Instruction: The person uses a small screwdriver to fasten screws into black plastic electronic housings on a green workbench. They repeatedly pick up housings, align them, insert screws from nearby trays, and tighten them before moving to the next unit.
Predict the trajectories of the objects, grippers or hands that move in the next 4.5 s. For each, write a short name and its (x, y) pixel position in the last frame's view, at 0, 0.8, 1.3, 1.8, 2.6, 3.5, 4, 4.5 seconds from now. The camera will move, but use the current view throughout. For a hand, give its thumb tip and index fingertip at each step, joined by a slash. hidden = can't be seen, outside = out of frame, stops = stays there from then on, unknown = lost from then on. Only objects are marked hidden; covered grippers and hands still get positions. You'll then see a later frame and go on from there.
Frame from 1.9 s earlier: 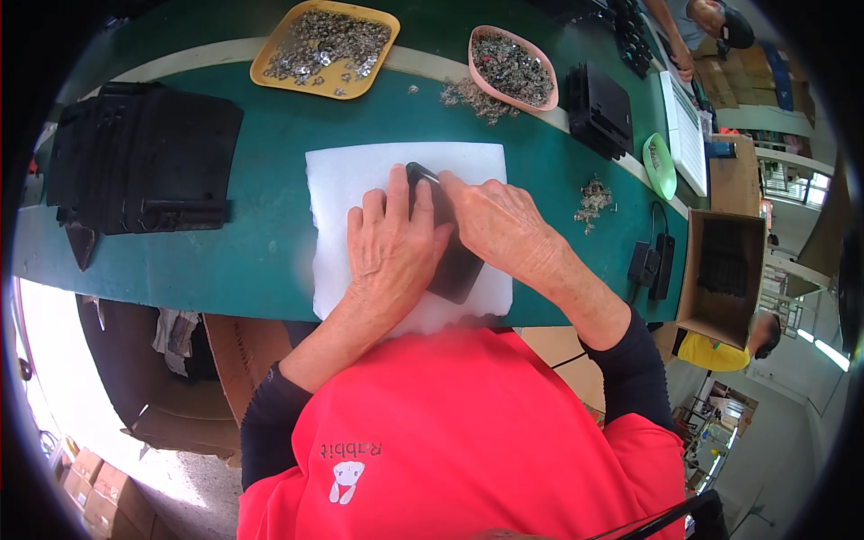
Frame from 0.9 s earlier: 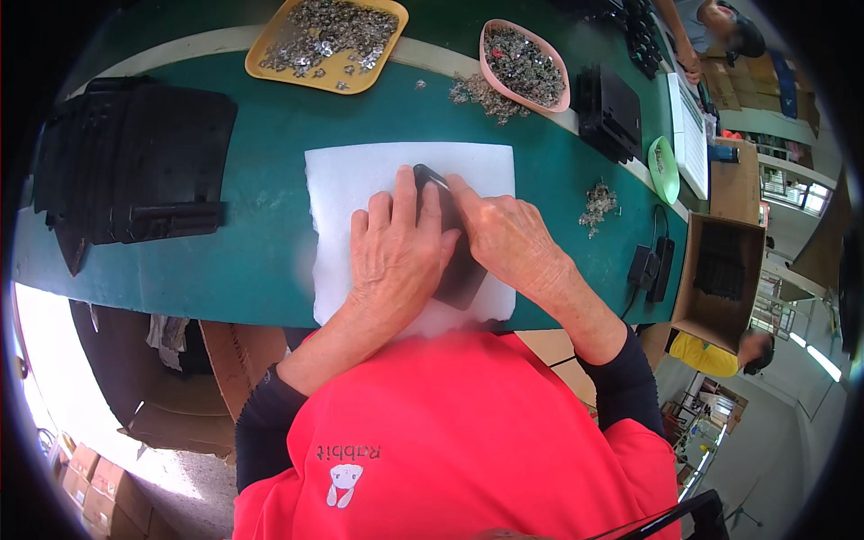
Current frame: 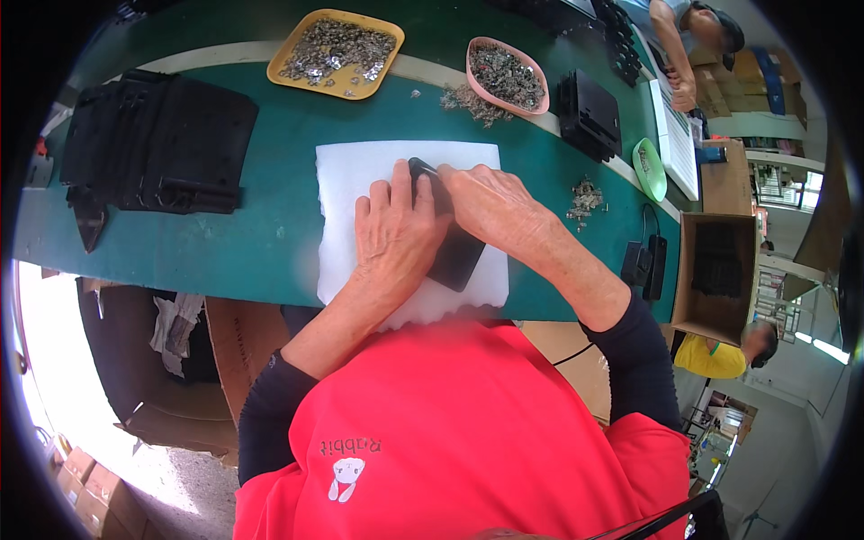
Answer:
small yellow-handled screwdriver: (440, 174) (471, 158) (430, 69) (442, 92) (451, 81) (495, 178) (477, 167) (485, 160)
left hand: (432, 222)/(424, 177) (431, 223)/(431, 179) (370, 99)/(371, 96) (402, 110)/(405, 107) (396, 100)/(396, 103) (392, 100)/(393, 102) (393, 104)/(388, 104) (393, 100)/(395, 101)
right hand: (457, 197)/(457, 190) (465, 162)/(463, 164) (431, 83)/(433, 84) (449, 100)/(450, 95) (457, 90)/(458, 91) (490, 180)/(487, 166) (474, 169)/(471, 160) (477, 163)/(480, 161)

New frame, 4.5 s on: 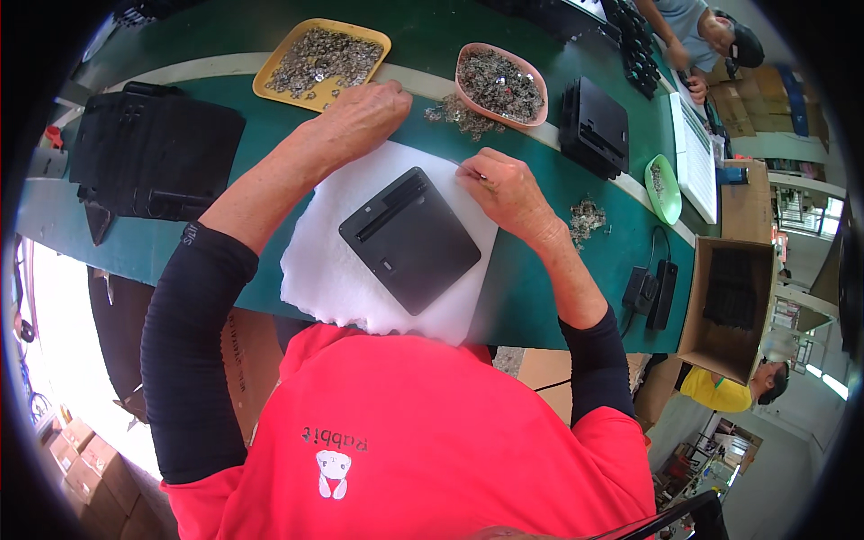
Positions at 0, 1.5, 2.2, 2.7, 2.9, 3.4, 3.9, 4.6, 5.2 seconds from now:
small yellow-handled screwdriver: (475, 174) (412, 189) (400, 185) (394, 195) (402, 196) (398, 251) (423, 198) (429, 177) (426, 184)
left hand: (383, 109)/(386, 110) (400, 113)/(400, 112) (338, 90)/(343, 84) (350, 89)/(353, 82) (344, 85)/(351, 77) (334, 77)/(333, 63) (324, 81)/(325, 74) (332, 160)/(336, 155) (347, 191)/(350, 182)
right hand: (467, 177)/(470, 174) (405, 200)/(398, 182) (399, 202)/(396, 184) (404, 200)/(392, 190) (403, 199)/(391, 188) (411, 225)/(386, 201) (408, 196)/(404, 188) (409, 190)/(413, 187) (405, 194)/(411, 192)

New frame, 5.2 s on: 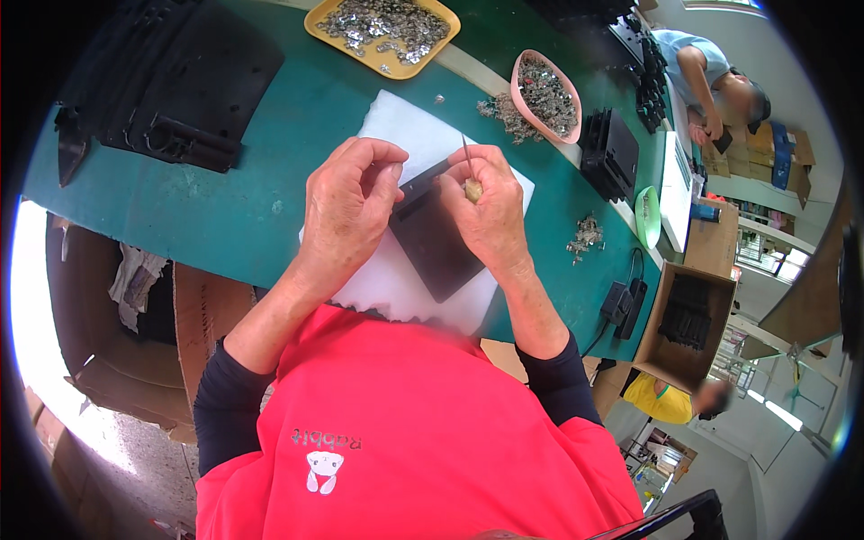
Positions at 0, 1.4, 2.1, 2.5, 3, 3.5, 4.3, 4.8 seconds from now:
small yellow-handled screwdriver: (470, 175) (470, 182) (479, 182) (462, 189) (470, 191) (470, 210) (471, 215) (480, 205)
small shiny metal clip: hidden (391, 194) (406, 222) (348, 222) (364, 201) hidden hidden hidden
left hand: (396, 165)/(400, 155) (385, 192)/(384, 184) (399, 228)/(400, 216) (347, 220)/(346, 210) (360, 197)/(355, 190) (378, 175)/(376, 168) (382, 176)/(383, 165) (385, 198)/(393, 176)
right hand: (446, 181)/(452, 180) (467, 190)/(468, 166) (471, 183)/(476, 171) (464, 192)/(460, 192) (458, 200)/(470, 195) (456, 217)/(473, 219) (459, 218)/(473, 222) (478, 213)/(486, 204)

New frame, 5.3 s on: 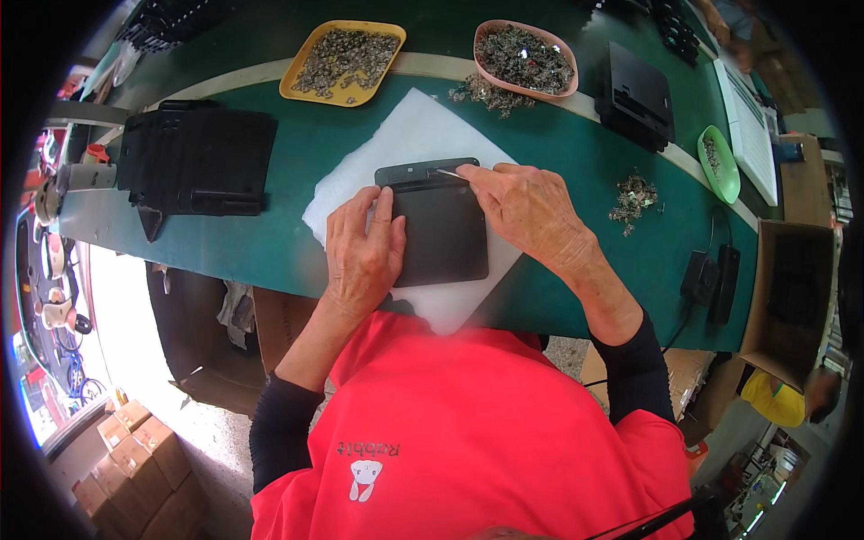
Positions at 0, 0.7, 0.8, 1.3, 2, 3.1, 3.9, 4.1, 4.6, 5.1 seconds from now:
small yellow-handled screwdriver: (466, 178) (422, 197) (422, 196) (409, 201) (409, 194) (402, 198) (459, 184) (463, 182) (452, 186) (456, 183)
left hand: (394, 222)/(388, 189) (393, 224)/(383, 195) (395, 224)/(383, 196) (391, 224)/(384, 196) (388, 220)/(384, 196) (383, 222)/(380, 197) (392, 216)/(387, 186) (411, 212)/(409, 177) (414, 214)/(420, 180) (412, 213)/(425, 180)
right hand: (482, 187)/(471, 173) (446, 215)/(436, 200) (448, 215)/(435, 199) (426, 215)/(430, 218) (427, 209)/(428, 208) (417, 216)/(423, 213) (479, 197)/(474, 195) (483, 195)/(477, 191) (473, 194)/(463, 187) (477, 193)/(467, 185)

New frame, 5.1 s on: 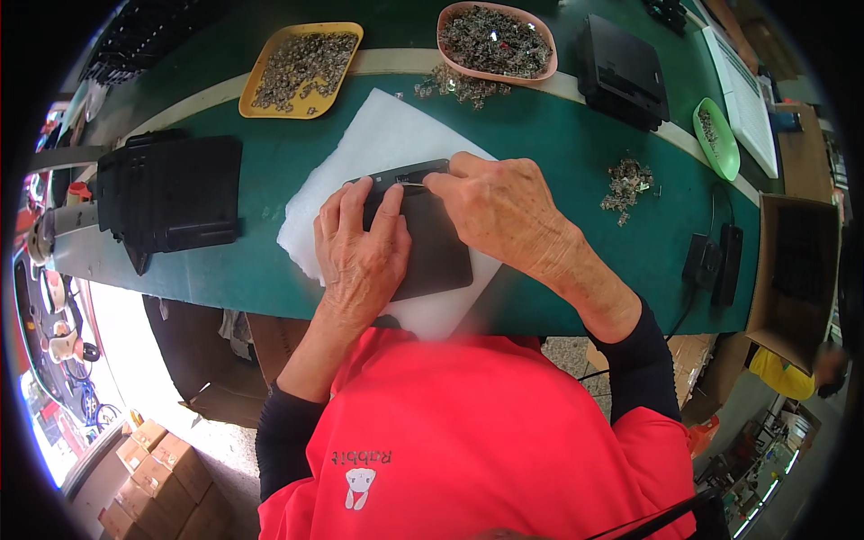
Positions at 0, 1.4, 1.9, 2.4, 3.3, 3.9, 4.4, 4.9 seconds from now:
small yellow-handled screwdriver: (431, 186) (426, 179) (404, 189) (406, 177) (384, 201) (379, 201) (376, 194) (383, 196)
left hand: (389, 222)/(398, 187) (395, 221)/(396, 189) (401, 221)/(393, 191) (397, 215)/(386, 185) (365, 238)/(355, 206) stops
right hand: (455, 195)/(443, 186) (454, 190)/(451, 185) (437, 197)/(441, 195) (439, 180)/(436, 179) (415, 209)/(395, 198) (412, 218)/(412, 216) (403, 204)/(406, 203) (413, 203)/(411, 198)

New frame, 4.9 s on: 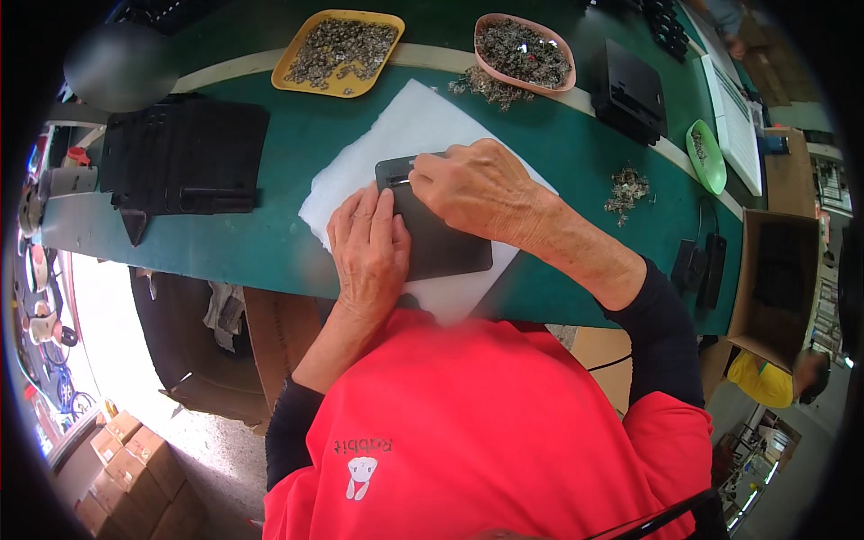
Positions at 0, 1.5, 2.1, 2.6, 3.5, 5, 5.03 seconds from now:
black plastic housing: (435, 217) (414, 172) (414, 184) stops
small yellow-handled screwdriver: (412, 180) (516, 179) (475, 220) (477, 221) (506, 210) (504, 141) (505, 134)
left hand: (390, 220)/(387, 190) (379, 176)/(379, 149) (442, 233)/(442, 212) (445, 226)/(449, 211) (448, 228)/(449, 200) (465, 226)/(461, 175) (466, 225)/(463, 172)
right hand: (440, 189)/(439, 183) (500, 178)/(500, 162) (487, 225)/(491, 222) (490, 225)/(494, 229) (507, 213)/(503, 207) (468, 167)/(487, 159) (470, 164)/(492, 157)

